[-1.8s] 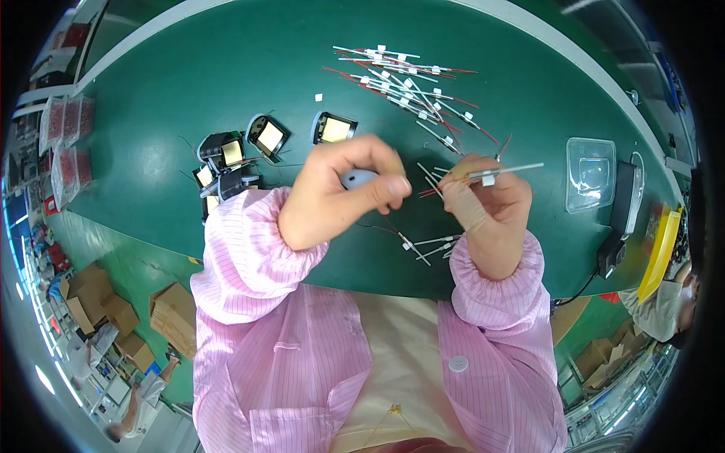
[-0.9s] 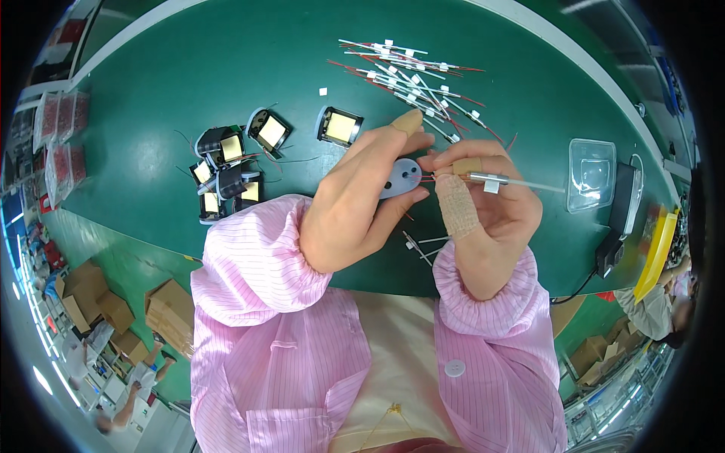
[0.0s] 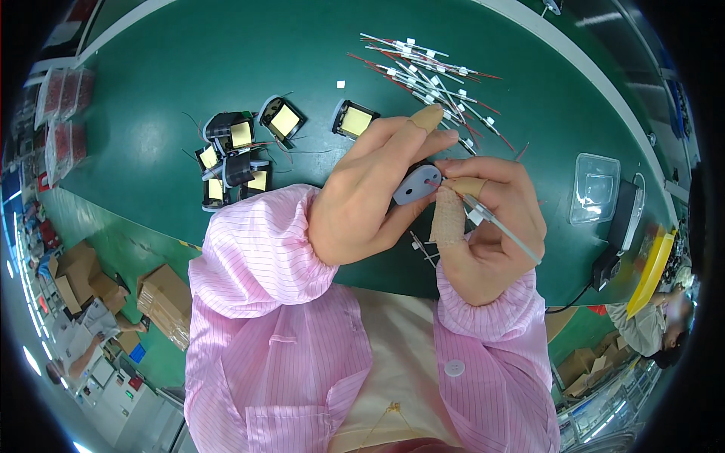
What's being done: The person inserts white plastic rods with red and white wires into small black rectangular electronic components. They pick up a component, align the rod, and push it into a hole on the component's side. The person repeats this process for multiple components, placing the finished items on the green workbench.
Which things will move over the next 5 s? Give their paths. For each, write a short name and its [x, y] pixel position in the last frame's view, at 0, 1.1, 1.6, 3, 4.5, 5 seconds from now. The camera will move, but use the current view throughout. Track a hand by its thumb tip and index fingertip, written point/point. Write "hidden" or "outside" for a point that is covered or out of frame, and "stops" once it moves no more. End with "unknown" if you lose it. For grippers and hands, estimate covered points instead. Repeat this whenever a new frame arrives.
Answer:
black component with grey end cap: [416, 185] [412, 184] [398, 177] [411, 174] outside outside
black component with grey end cap: [355, 120] [355, 120] [355, 120] [355, 120] [355, 120] [393, 123]
white rod with red wires: [480, 211] [474, 207] [446, 189] [408, 218] hidden hidden
left hand: [414, 187]/[438, 104] [414, 183]/[445, 145] [407, 209]/[430, 155] [422, 192]/[433, 163] [350, 43]/[335, 18] [381, 119]/[378, 101]
right hand: [442, 195]/[452, 185] [448, 192]/[456, 177] [440, 181]/[441, 168] [442, 183]/[450, 180] [451, 175]/[462, 174] [491, 168]/[500, 161]

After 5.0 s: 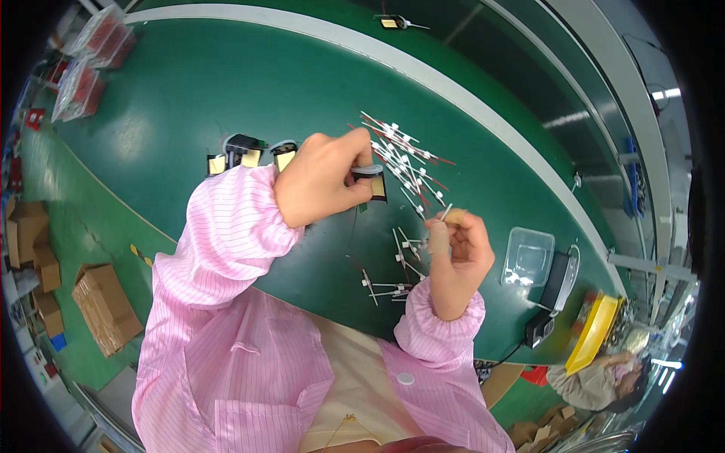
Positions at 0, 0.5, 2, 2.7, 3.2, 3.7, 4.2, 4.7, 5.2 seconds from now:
black component with grey end cap: [369, 181] [367, 203] [364, 211] [387, 213] [388, 221] [387, 222] [384, 225] stops
white rod with red wires: [443, 215] [439, 229] [442, 238] [451, 239] [446, 250] [439, 252] [430, 253] [426, 252] [419, 246]
left hand: [362, 178]/[363, 163] [374, 213]/[397, 218] [383, 224]/[399, 213] [379, 226]/[403, 200] [381, 231]/[401, 210] [381, 232]/[401, 211] [379, 234]/[398, 214] stops
right hand: [434, 224]/[441, 219] [454, 223]/[450, 218] [410, 233]/[413, 229] [417, 230]/[424, 226] [417, 240]/[423, 235] [412, 237]/[423, 236] [408, 237]/[422, 235] [406, 239]/[421, 235] [401, 234]/[414, 227]

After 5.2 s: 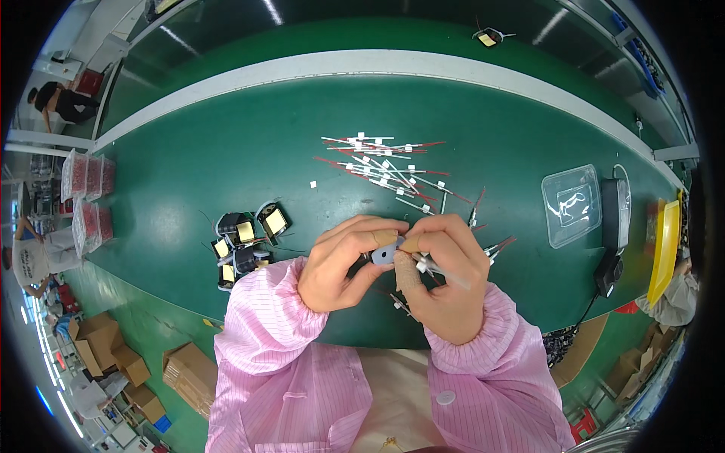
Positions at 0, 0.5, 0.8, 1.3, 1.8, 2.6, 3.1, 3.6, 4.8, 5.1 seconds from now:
black component with grey end cap: [385, 253] [384, 251] [369, 249] [374, 248] [349, 235] hidden hidden hidden hidden hidden
black component with grey end cap: [273, 221] [273, 221] [273, 221] [273, 221] [273, 221] [286, 197] [344, 228] [362, 250] [364, 231] [356, 251]
white rod with red wires: [425, 262] [424, 254] [400, 243] [404, 246] [386, 235] hidden hidden hidden hidden hidden
white rod with red wires: hidden hidden hidden hidden hidden [437, 228] [413, 256] [407, 247] [431, 243] [450, 240]
left hand: [386, 262]/[393, 239] [389, 274]/[397, 231] [389, 277]/[387, 230] [382, 261]/[392, 236] [354, 242]/[361, 220] [269, 199]/[272, 188] [351, 233]/[372, 227] [389, 261]/[391, 265] [382, 263]/[385, 258] [381, 248]/[394, 238]
right hand: [402, 255]/[410, 245] [411, 255]/[408, 244] [406, 250]/[413, 246] [410, 252]/[415, 249] [392, 249]/[406, 228] [425, 230]/[428, 227] [448, 237]/[433, 228] [421, 247]/[412, 226] [401, 261]/[399, 252] [416, 252]/[415, 246]

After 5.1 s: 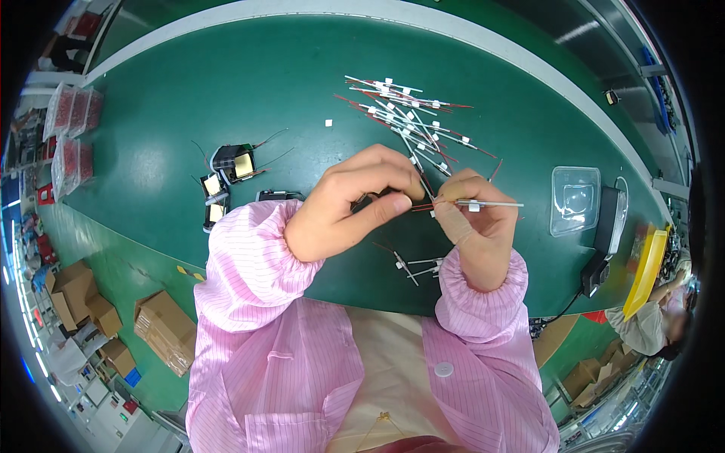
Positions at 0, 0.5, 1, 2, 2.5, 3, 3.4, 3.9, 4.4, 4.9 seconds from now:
black component with grey end cap: [372, 200] [406, 192] [404, 195] [406, 201] [407, 203] [406, 195] [394, 201] [382, 195] [390, 188] [373, 152]
white rod with red wires: [473, 204] [490, 198] [474, 213] [457, 228] [454, 228] [447, 203] [435, 197] [418, 202] [419, 195] [405, 161]
left hand: [400, 201]/[416, 192] [403, 206]/[423, 140] [400, 205]/[418, 133] [394, 206]/[415, 132] [395, 207]/[415, 131] [400, 210]/[424, 163] [394, 227]/[420, 176] [387, 212]/[407, 164] [398, 203]/[411, 178] [376, 161]/[384, 140]
right hand: [436, 211]/[437, 204] [451, 194]/[451, 187] [437, 207]/[439, 199] [429, 215]/[440, 207] [432, 214]/[441, 208] [430, 207]/[436, 189] [427, 205]/[428, 194] [422, 209]/[424, 200] [420, 203]/[424, 201] [418, 194]/[437, 169]

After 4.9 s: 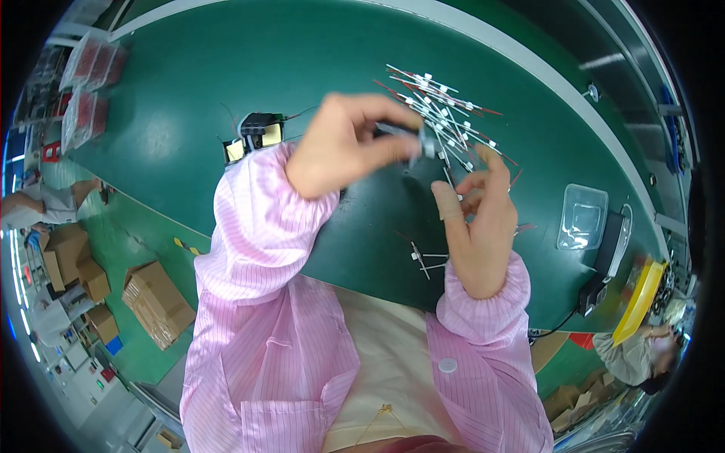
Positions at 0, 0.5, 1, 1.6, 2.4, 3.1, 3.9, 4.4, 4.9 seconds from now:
black component with grey end cap: [406, 140] hidden hidden hidden hidden hidden hidden outside outside
black component with grey end cap: [254, 123] [254, 123] [227, 115] [385, 159] [367, 143] [375, 175] [378, 174] [380, 189] [394, 149]
black component with yellow label: [271, 135] [271, 135] [289, 116] [327, 76] stops
white rod with red wires: [439, 152] hidden hidden hidden outside stops
white rod with red wires: [416, 256] [416, 253] [436, 228] [459, 228] [449, 195] [422, 191] [471, 183] [477, 192] [494, 190]
left hand: [408, 150]/[416, 131] [261, 48]/[245, 19] [288, 109]/[286, 76] [378, 176]/[417, 144] [383, 140]/[405, 143] [403, 191]/[404, 193] [410, 179]/[416, 181] [415, 189]/[425, 188] [398, 176]/[418, 136]
right hand: [443, 188]/[464, 166] [427, 262]/[434, 259] [443, 231]/[446, 226] [442, 231]/[448, 214] [447, 206]/[451, 193] [438, 205]/[432, 189] [426, 187]/[431, 172] [439, 190]/[443, 181] [455, 182]/[458, 176]

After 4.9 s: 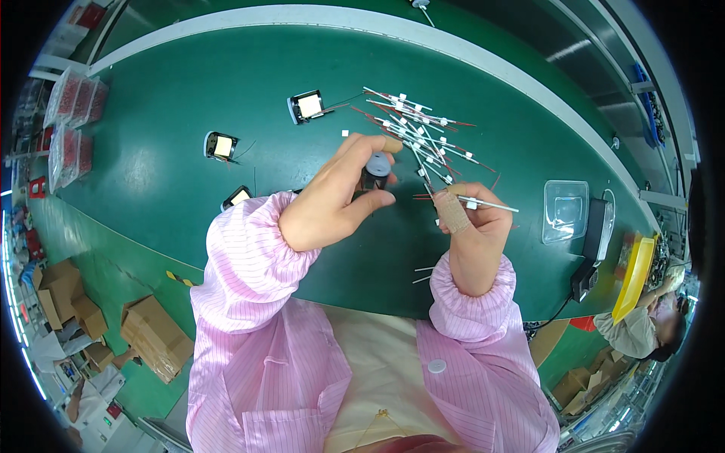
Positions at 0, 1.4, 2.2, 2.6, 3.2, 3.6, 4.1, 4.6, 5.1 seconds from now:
black component with grey end cap: [376, 172] [398, 214] [401, 214] [402, 217] [404, 220] [402, 209] [395, 212] [392, 208] [397, 214]
white rod with red wires: [472, 202] [462, 241] [459, 237] [461, 241] [446, 238] [442, 222] [428, 213] stops
left hand: [382, 197]/[398, 157] [410, 231]/[413, 196] [406, 227]/[416, 196] unknown
right hand: [436, 197]/[438, 191] [424, 223]/[440, 219] [425, 222]/[439, 219] [428, 223]/[439, 220] [419, 226]/[432, 219] [438, 227]/[445, 211] [422, 217]/[431, 213] [432, 219]/[435, 216] [427, 224]/[433, 223]

